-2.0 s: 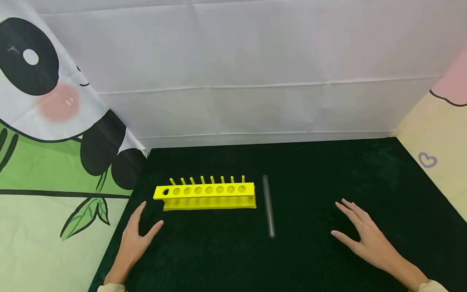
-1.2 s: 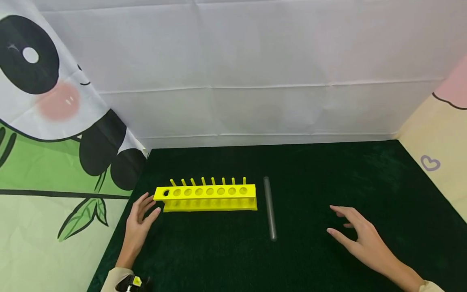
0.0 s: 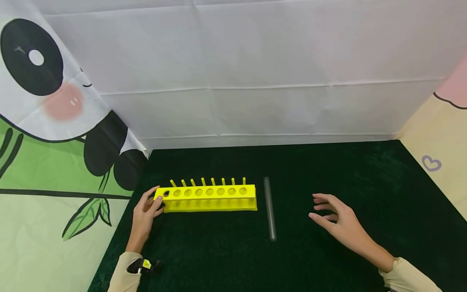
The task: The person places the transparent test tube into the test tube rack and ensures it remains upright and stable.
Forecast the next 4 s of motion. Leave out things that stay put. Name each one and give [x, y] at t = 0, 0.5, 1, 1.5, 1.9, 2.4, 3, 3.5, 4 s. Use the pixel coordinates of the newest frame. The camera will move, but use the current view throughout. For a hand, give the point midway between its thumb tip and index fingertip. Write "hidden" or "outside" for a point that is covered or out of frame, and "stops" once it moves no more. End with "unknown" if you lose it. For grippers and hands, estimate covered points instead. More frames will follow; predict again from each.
right hand: [305, 203] [298, 202] [290, 199] [283, 197] [279, 195] [273, 196] [267, 194] [257, 190] [253, 192]

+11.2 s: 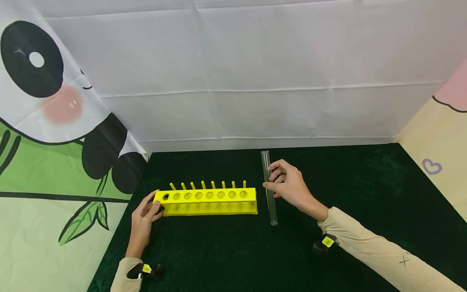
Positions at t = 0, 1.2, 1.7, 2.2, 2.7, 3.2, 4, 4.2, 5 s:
transparent test tube: [269, 189] [269, 184] [270, 181] [270, 179] [271, 178] [270, 177] [270, 174] stops

